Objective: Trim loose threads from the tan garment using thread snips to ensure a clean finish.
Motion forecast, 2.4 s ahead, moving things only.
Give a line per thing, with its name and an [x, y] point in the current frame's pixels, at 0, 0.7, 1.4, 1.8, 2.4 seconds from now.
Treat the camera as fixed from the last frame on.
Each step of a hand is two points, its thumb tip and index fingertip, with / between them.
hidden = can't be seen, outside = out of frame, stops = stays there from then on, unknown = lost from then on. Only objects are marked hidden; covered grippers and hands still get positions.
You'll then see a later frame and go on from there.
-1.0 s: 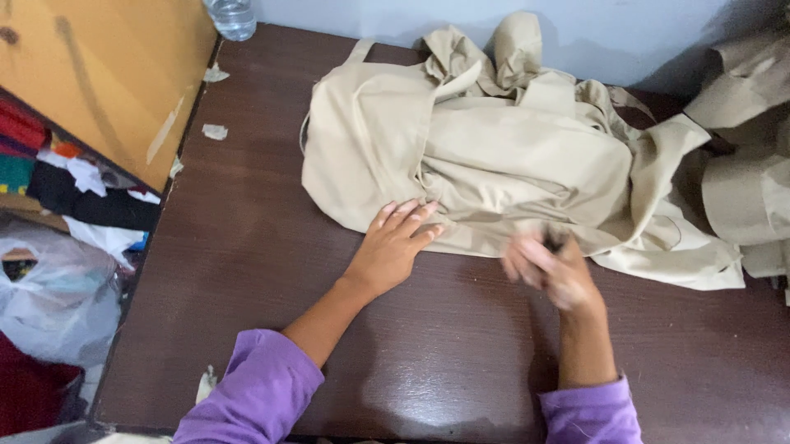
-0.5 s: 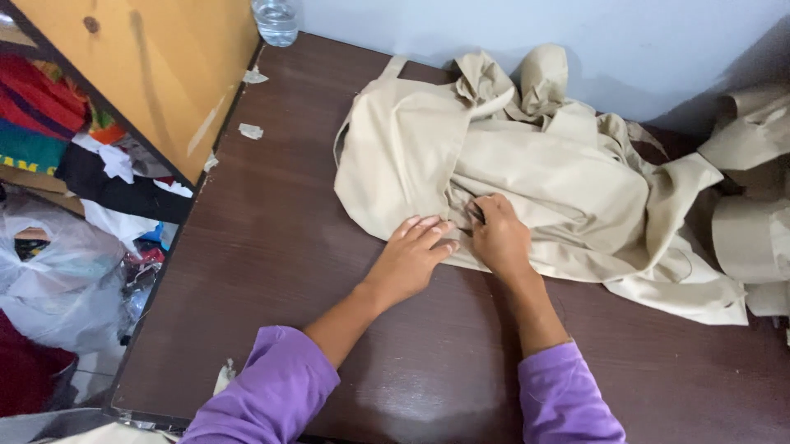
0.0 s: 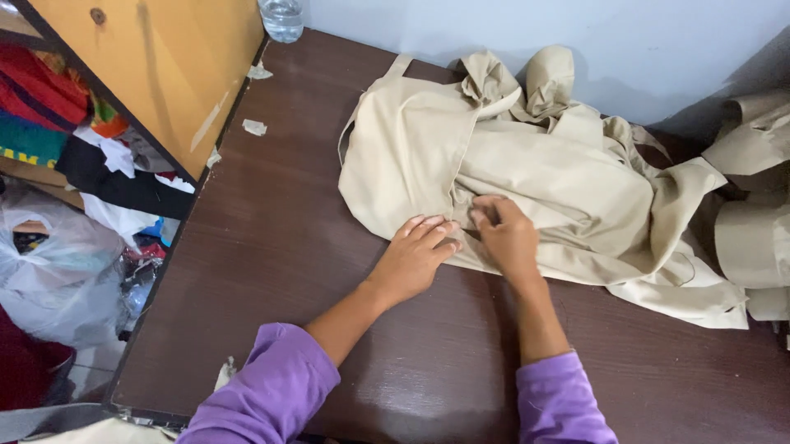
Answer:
black thread snips: [489, 215] [585, 274] [563, 241] [575, 195] [597, 142]
right hand: [471, 217]/[478, 204] [548, 272]/[548, 298] [534, 240]/[532, 237] [551, 180]/[545, 199] [561, 122]/[562, 116]

